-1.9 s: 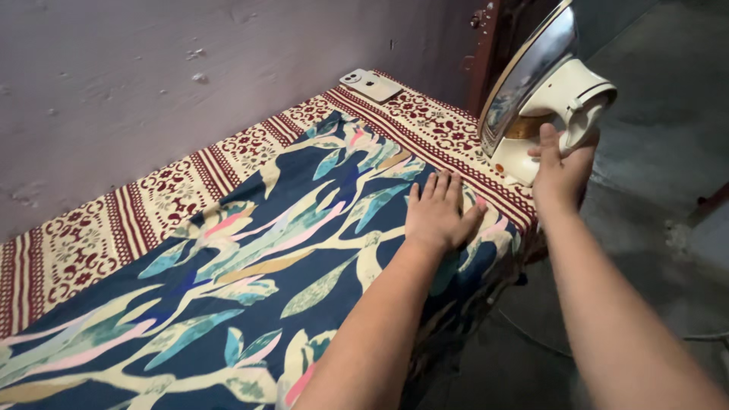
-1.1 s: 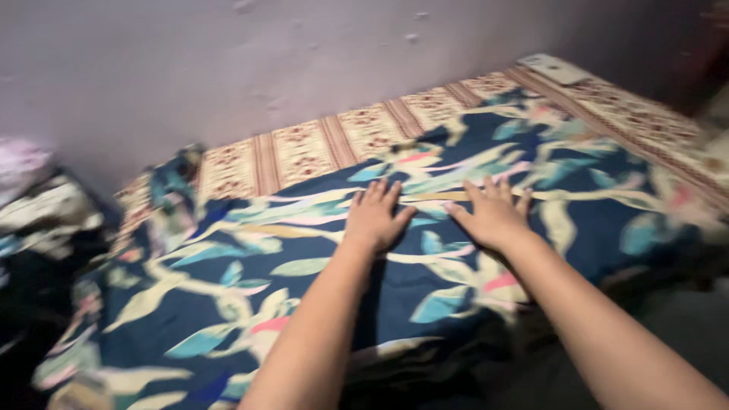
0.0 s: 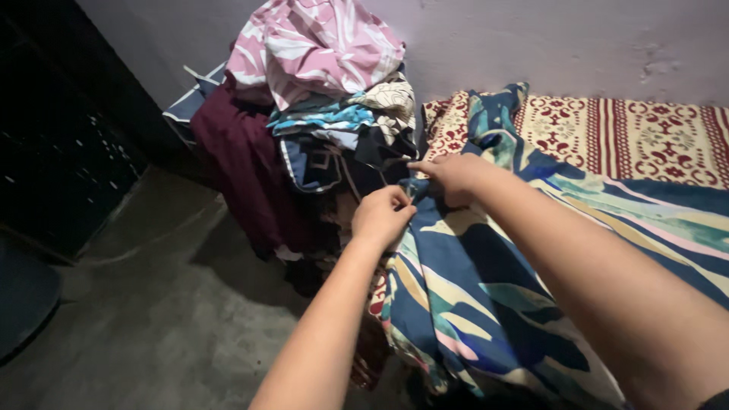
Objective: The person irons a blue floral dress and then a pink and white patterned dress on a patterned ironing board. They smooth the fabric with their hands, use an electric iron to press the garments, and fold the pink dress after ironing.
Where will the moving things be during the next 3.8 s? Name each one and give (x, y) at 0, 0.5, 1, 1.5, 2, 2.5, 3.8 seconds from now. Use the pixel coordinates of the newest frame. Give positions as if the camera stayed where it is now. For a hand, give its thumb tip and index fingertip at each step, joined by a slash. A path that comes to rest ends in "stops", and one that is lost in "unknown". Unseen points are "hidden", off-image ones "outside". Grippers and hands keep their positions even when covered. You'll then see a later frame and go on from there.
blue floral dress: (535, 268) (540, 260) (549, 228) (519, 256) (374, 219) (262, 196) (282, 197)
left hand: (416, 209)/(407, 204) (437, 208)/(377, 152) (420, 223)/(413, 220) (346, 9)/(382, 48) (156, 59)/(130, 32) (62, 55)/(5, 29) (244, 181)/(194, 162)
right hand: (453, 202)/(406, 164) (465, 162)/(458, 152) (512, 55)/(502, 37) outside (231, 104)/outside (221, 183)/(224, 183) (221, 156)/(244, 168)

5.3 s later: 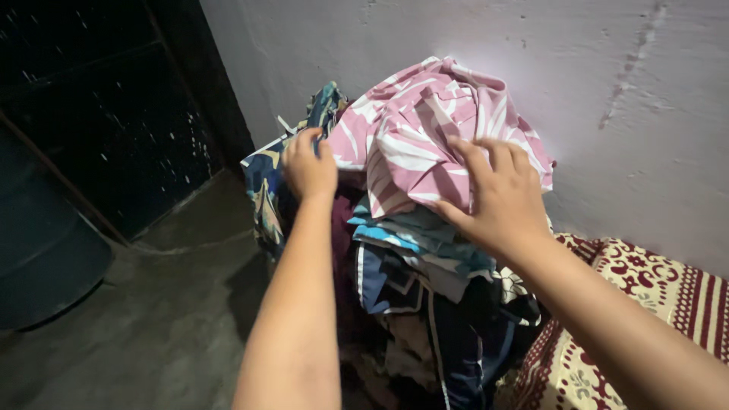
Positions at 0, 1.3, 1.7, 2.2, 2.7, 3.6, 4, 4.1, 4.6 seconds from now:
pink and white patterned dress: (450, 131) hidden hidden hidden hidden outside hidden hidden outside
left hand: (323, 143)/(317, 133) outside outside outside outside outside (682, 269)/(631, 257) (692, 305)/(629, 280) outside

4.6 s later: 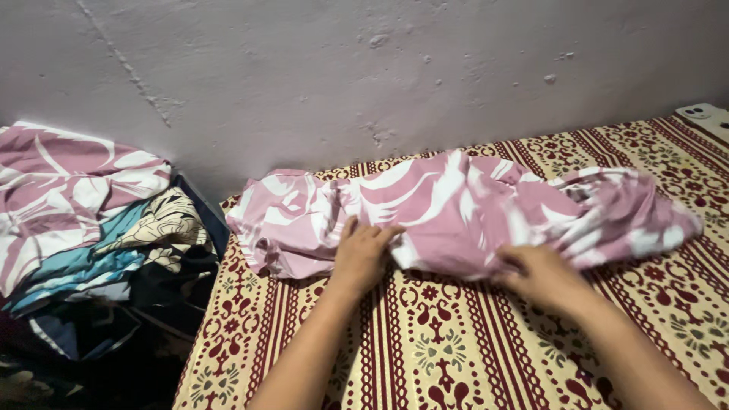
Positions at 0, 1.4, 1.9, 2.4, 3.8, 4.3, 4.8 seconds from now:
pink and white patterned dress: (450, 216) (374, 152) (391, 201) (366, 183) (382, 232) (382, 232) (383, 224)
left hand: (387, 248)/(396, 225) (335, 115)/(324, 105) (283, 201)/(272, 197) (321, 165)/(321, 164) (405, 293)/(404, 245) (362, 264)/(381, 246) (391, 274)/(373, 214)
right hand: (498, 285)/(496, 277) (587, 181)/(584, 158) (598, 209)/(594, 198) (612, 198)/(606, 179) (690, 270)/(706, 232) (674, 244)/(693, 224) (659, 218)/(675, 197)

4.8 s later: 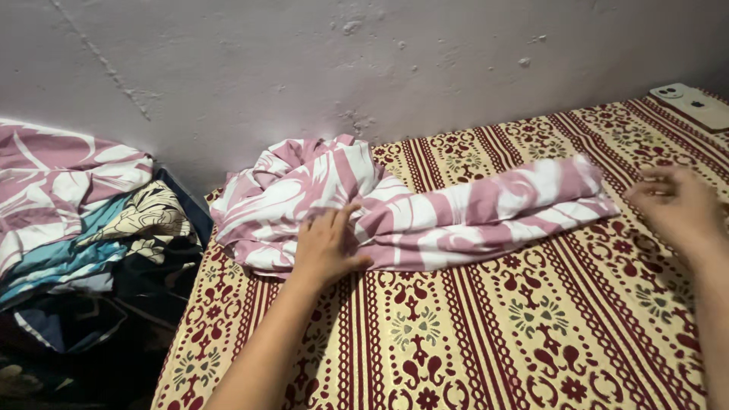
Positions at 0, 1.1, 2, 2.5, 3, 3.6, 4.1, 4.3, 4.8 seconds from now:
pink and white patterned dress: (364, 211) (342, 146) (398, 236) (412, 261) (403, 256) (410, 240) (420, 226) (426, 225) (391, 233)
left hand: (373, 259)/(354, 201) (298, 133)/(299, 94) (430, 326)/(431, 304) (420, 227)/(427, 208) (404, 198)/(398, 194) (405, 179)/(401, 168) (465, 304)/(462, 281) (469, 311)/(466, 288) (672, 349)/(673, 307)
right hand: (630, 196)/(645, 176) (597, 82)/(585, 73) (717, 280)/(726, 267) (706, 235)/(722, 224) outside/(728, 235) outside outside outside outside

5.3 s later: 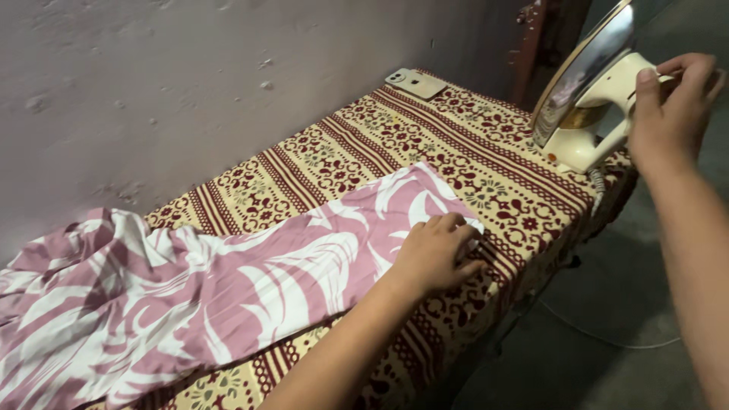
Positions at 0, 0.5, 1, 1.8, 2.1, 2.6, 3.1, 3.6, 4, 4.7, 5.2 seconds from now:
cream electric iron: (595, 97) (587, 97) (418, 215) (271, 250) (253, 293) (239, 303) (244, 367) (255, 275) (263, 369) (271, 355) (280, 242)
left hand: (481, 268)/(472, 236) (472, 277)/(475, 236) (230, 256)/(231, 238) (149, 300)/(175, 277) (139, 299)/(173, 276) (130, 308)/(166, 279) (136, 304)/(179, 275) (123, 312)/(163, 280) (128, 318)/(168, 284) (135, 319)/(173, 287) (148, 318)/(179, 290)
right hand: (649, 89)/(671, 77) (591, 96)/(619, 98) (387, 196)/(410, 162) (226, 256)/(254, 215) (217, 304)/(255, 265) (208, 305)/(246, 263) (205, 388)/(235, 315) (201, 287)/(242, 249) (210, 402)/(247, 326) (223, 385)/(263, 317) (231, 238)/(275, 212)

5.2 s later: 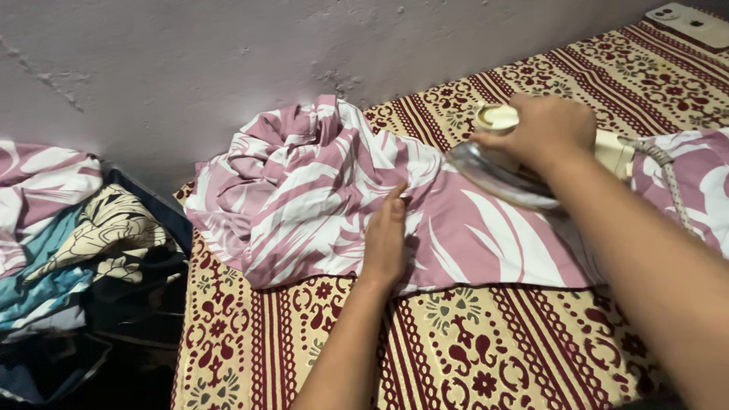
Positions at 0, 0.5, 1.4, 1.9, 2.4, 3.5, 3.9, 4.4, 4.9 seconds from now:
cream electric iron: (538, 162) (530, 182) (521, 202) (523, 268) (507, 194) (708, 253) outside outside outside
left hand: (396, 198)/(402, 181) (414, 207)/(415, 189) (382, 195)/(399, 179) (360, 198)/(383, 173) (376, 190)/(384, 174) (528, 218)/(500, 180) (525, 218)/(495, 178) (526, 213)/(491, 176) (524, 202)/(490, 170)
right hand: (469, 143)/(517, 128) (467, 169)/(511, 146) (453, 195)/(498, 179) (456, 274)/(478, 222) (437, 189)/(474, 156) (648, 251)/(685, 210) (692, 156)/outside (694, 214)/outside (680, 105)/outside

